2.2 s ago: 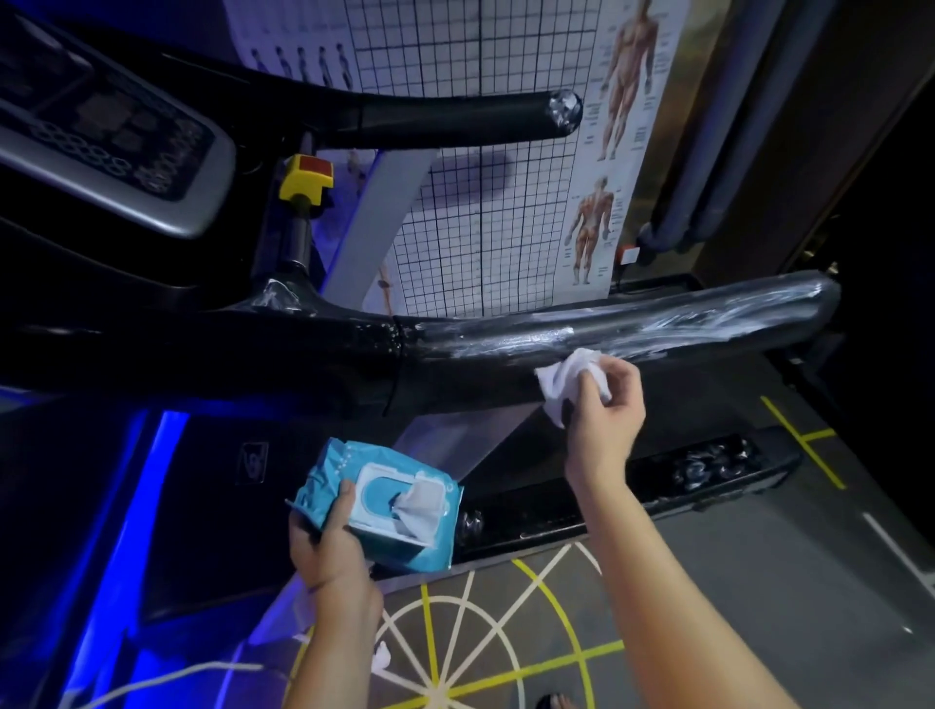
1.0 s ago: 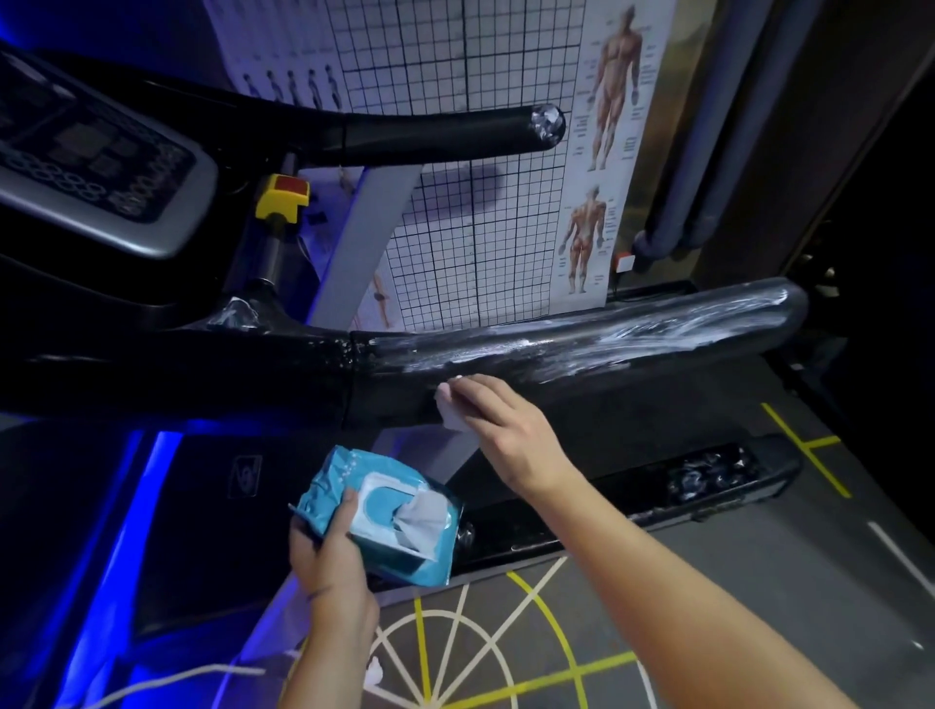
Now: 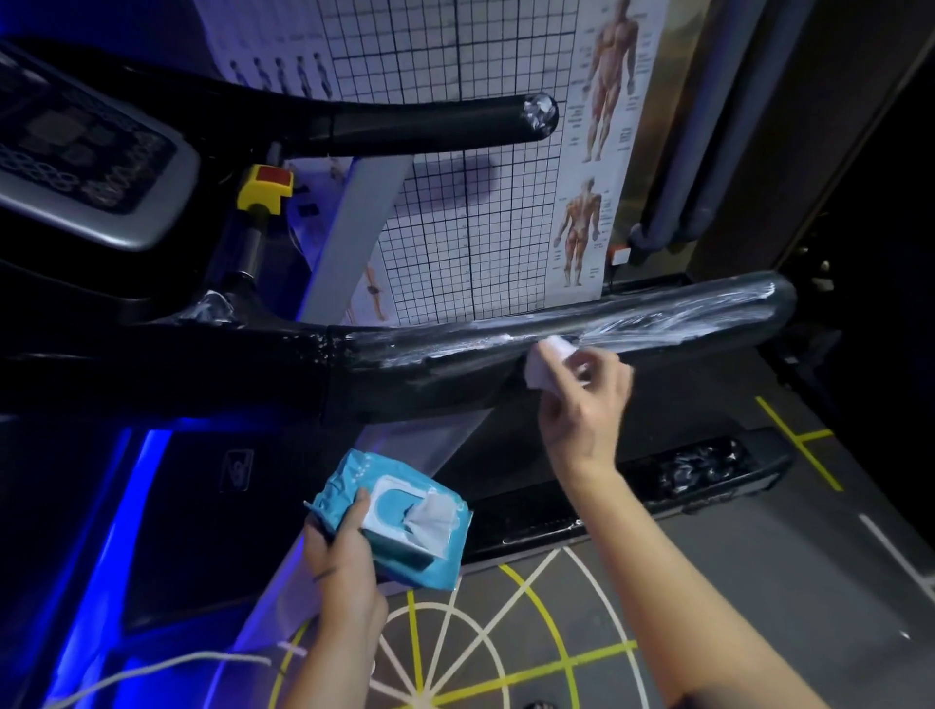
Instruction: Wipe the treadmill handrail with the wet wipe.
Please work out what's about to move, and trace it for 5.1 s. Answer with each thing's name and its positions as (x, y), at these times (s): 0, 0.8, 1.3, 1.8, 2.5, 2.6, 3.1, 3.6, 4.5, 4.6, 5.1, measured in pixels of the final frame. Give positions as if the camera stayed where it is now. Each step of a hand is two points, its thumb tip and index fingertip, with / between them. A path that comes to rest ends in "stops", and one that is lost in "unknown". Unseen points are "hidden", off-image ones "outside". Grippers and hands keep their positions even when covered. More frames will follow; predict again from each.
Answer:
teal wet wipe pack: (394, 519) (436, 501) (454, 494) (495, 487) (494, 491) (496, 490) (497, 496) (490, 498) (546, 469) stops
white wet wipe: (548, 363) (567, 370) (574, 369) (552, 379) (569, 362) (568, 362) (642, 357) (700, 345) (727, 331) (758, 324) (726, 331)
left hand: (364, 490)/(340, 486) (417, 475)/(392, 471) (431, 470)/(410, 469) (470, 466)/(451, 468) (470, 474)/(445, 475) (471, 473)/(446, 474) (471, 477)/(445, 476) (464, 479)/(438, 478) (521, 444)/(501, 439) (527, 445)/(506, 437) (533, 447)/(510, 440)
right hand: (563, 373)/(541, 356) (567, 380)/(564, 363) (587, 353)/(592, 352) (563, 370)/(568, 366) (574, 369)/(573, 366) (576, 363)/(572, 362) (642, 350)/(643, 348) (707, 338)/(706, 338) (736, 328)/(743, 324) (763, 321)/(770, 317) (738, 337)/(738, 322)

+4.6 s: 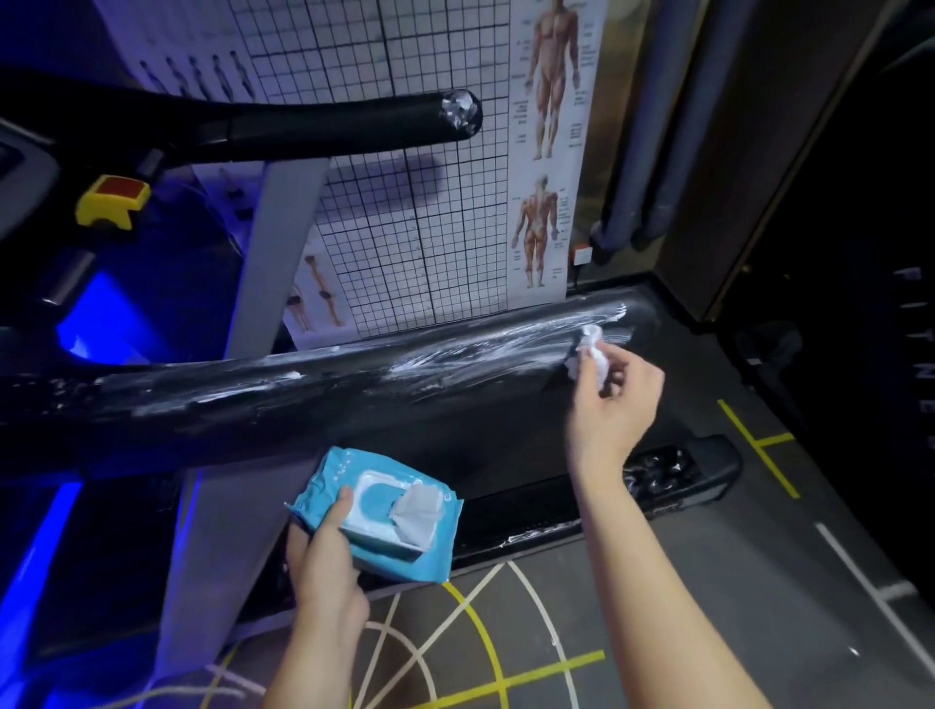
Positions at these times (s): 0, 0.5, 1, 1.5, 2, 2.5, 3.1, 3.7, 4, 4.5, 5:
teal wet wipe pack: (380, 513) (387, 514) (393, 517) (391, 527) (384, 539) (381, 550) (376, 543) (359, 546) (339, 537) (331, 547) (317, 550)
white wet wipe: (589, 355) (564, 362) (558, 366) (540, 330) (517, 330) (608, 341) (535, 346) (481, 353) (476, 358) (479, 327) (497, 355)
left hand: (349, 489)/(334, 479) (361, 491)/(344, 480) (370, 490)/(357, 479) (369, 502)/(354, 492) (359, 510)/(345, 502) (353, 522)/(339, 516) (346, 522)/(329, 511) (325, 522)/(311, 513) (303, 512)/(285, 507) (293, 527)/(281, 516) (283, 528)/(269, 523)
right hand: (594, 352)/(600, 348) (577, 368)/(574, 352) (565, 374)/(559, 362) (547, 353)/(539, 329) (529, 350)/(522, 335) (612, 346)/(609, 340) (549, 356)/(546, 340) (491, 363)/(489, 352) (484, 391)/(470, 367) (483, 342)/(481, 321) (493, 366)/(489, 353)

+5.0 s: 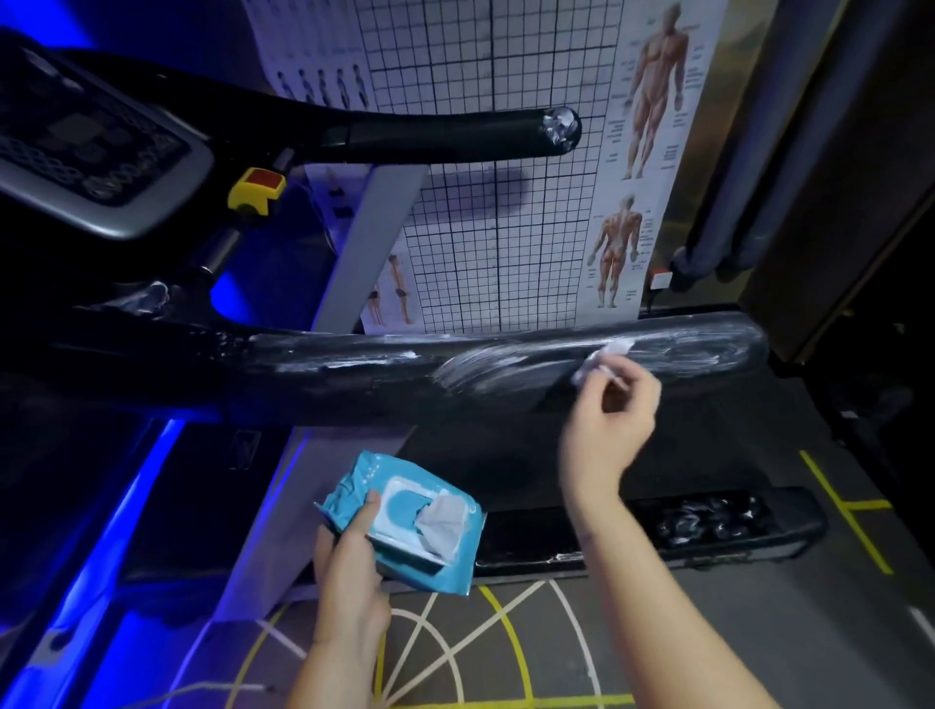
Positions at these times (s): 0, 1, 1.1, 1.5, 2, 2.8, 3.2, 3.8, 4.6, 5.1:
teal wet wipe pack: (405, 520) (367, 522) (363, 525) (352, 531) (344, 534) (403, 514) (415, 509) (447, 522) (461, 498) (447, 495)
white wet wipe: (605, 360) (456, 382) (512, 363) (424, 390) (503, 349) (491, 372) (674, 342) (764, 363) (573, 344) (516, 340)
left hand: (379, 494)/(364, 488) (340, 497)/(325, 490) (333, 504)/(317, 496) (321, 506)/(306, 494) (311, 511)/(295, 503) (376, 486)/(360, 478) (393, 484)/(380, 471) (429, 494)/(412, 483) (443, 470)/(430, 460) (425, 469)/(413, 458)
right hand: (598, 370)/(598, 357) (466, 395)/(460, 384) (516, 383)/(512, 368) (430, 408)/(427, 391) (478, 360)/(502, 353) (483, 389)/(500, 360) (664, 357)/(679, 340) (753, 377)/(764, 367) (587, 374)/(582, 340) (528, 361)/(524, 336)

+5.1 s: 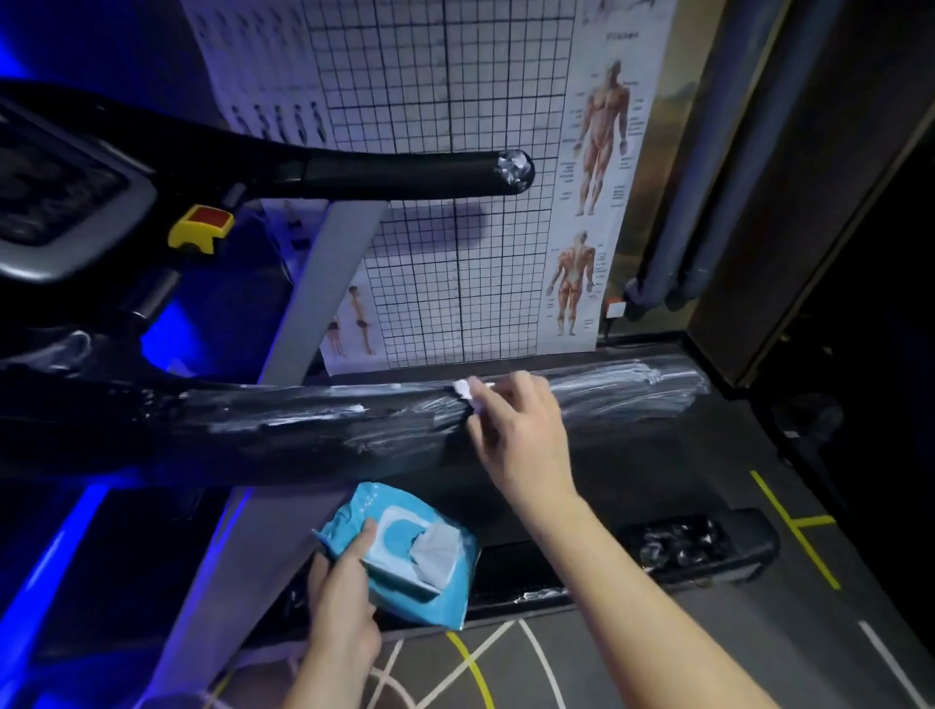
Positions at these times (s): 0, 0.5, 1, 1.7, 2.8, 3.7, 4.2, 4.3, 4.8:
teal wet wipe pack: (400, 553) (338, 579) (195, 596) (91, 615) (76, 626) (264, 600) (319, 586) (327, 583) (323, 594)
white wet wipe: (467, 390) (399, 407) (249, 410) (333, 422) (111, 385) (328, 375) (339, 377) (421, 375) (339, 391)
left hand: (377, 525)/(364, 513) (306, 550)/(309, 544) (155, 577)/(155, 564) (53, 576)/(60, 561) (58, 580)/(59, 563) (241, 551)/(240, 549) (295, 547)/(296, 546) (298, 544)/(300, 543) (295, 560)/(300, 568)
right hand: (479, 412)/(475, 385) (416, 433)/(404, 396) (255, 440)/(250, 403) (319, 431)/(332, 423) (136, 410)/(112, 385) (345, 404)/(329, 382) (362, 412)/(341, 387) (443, 412)/(417, 386) (352, 427)/(334, 400)

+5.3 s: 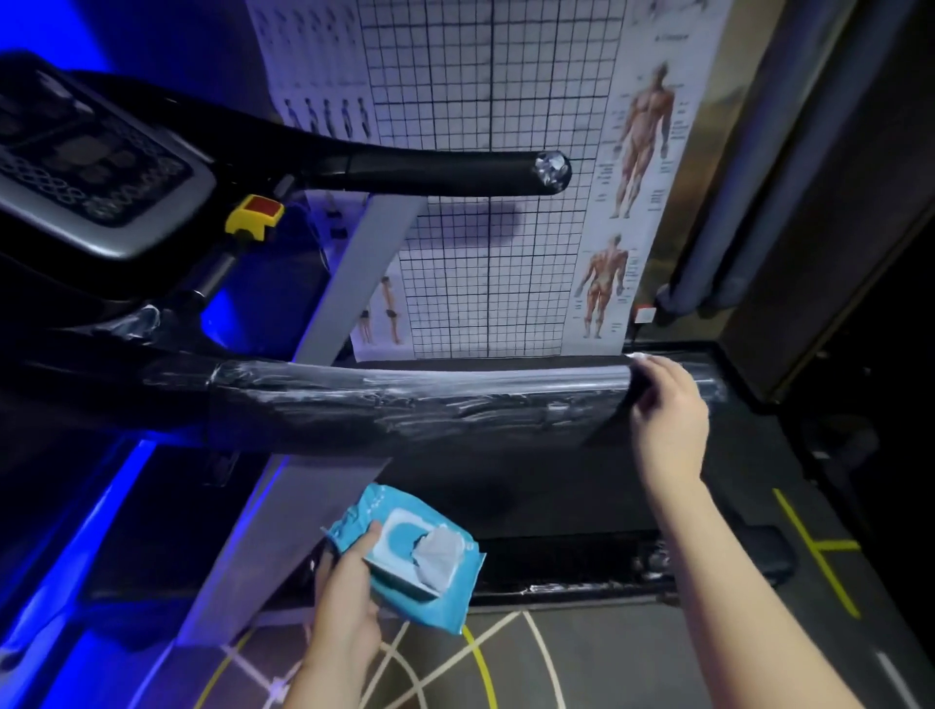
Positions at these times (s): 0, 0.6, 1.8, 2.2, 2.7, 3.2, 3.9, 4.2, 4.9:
teal wet wipe pack: (409, 557) (467, 551) (444, 568) (385, 573) (195, 624) outside outside outside (84, 571)
white wet wipe: (637, 358) (639, 363) (529, 394) (569, 447) (353, 572) (105, 651) hidden hidden hidden
white wet wipe: hidden hidden hidden hidden hidden hidden outside outside (86, 501)
left hand: (379, 525)/(372, 520) (445, 519)/(435, 513) (423, 539)/(415, 535) (359, 542)/(360, 537) (156, 607)/(166, 598) outside outside outside (63, 537)/(77, 519)
right hand: (650, 397)/(636, 364) (653, 419)/(642, 370) (540, 426)/(533, 403) (572, 451)/(571, 443) (352, 577)/(349, 590) (100, 657)/(89, 665) outside outside (72, 474)/(119, 506)

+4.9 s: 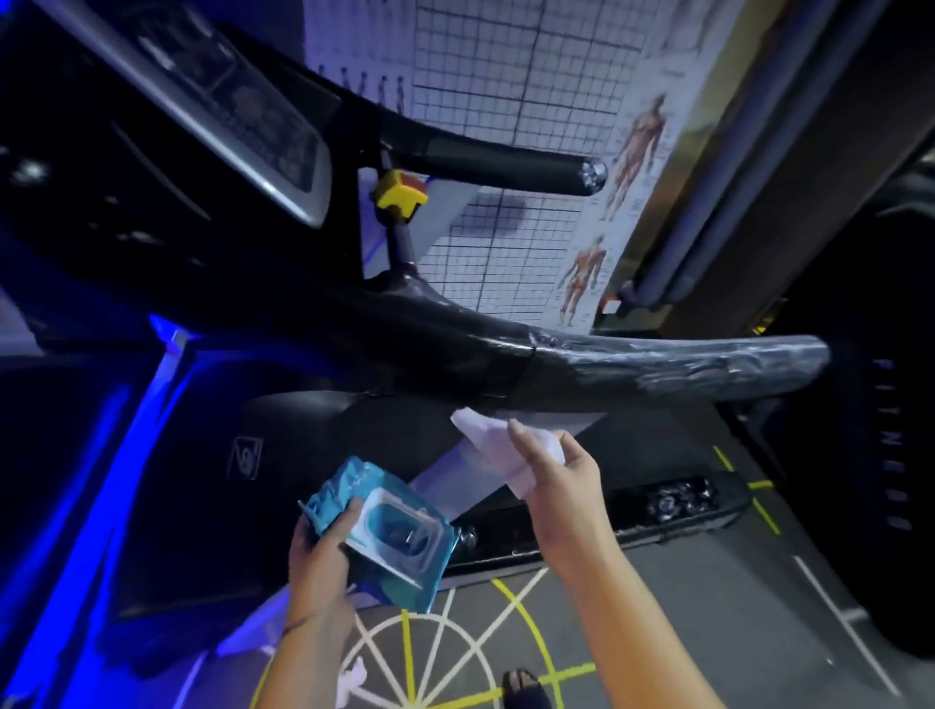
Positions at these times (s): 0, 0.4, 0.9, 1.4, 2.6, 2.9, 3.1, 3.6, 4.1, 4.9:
teal wet wipe pack: (381, 532) (452, 548) (489, 519) (504, 512) (546, 513) (561, 509) (563, 512) (590, 500) (615, 508) (616, 505)
white wet wipe: (504, 446) (639, 399) (565, 359) (663, 374) (722, 395) (653, 389) (655, 381) (723, 382) (718, 380) (715, 363)
left hand: (360, 502)/(345, 487) (438, 509)/(421, 497) (469, 495)/(468, 490) (482, 492)/(491, 492) (525, 486)/(536, 491) (542, 484)/(546, 485) (546, 485)/(546, 486) (570, 475)/(575, 476) (611, 479)/(571, 483) (611, 483)/(575, 482)
right hand: (513, 420)/(517, 451) (633, 419)/(628, 401) (554, 381)/(552, 368) (649, 373)/(649, 372) (732, 381)/(727, 387) (665, 378)/(667, 389) (661, 375)/(654, 379) (739, 378)/(737, 376) (731, 369)/(722, 377) (722, 362)/(719, 351)

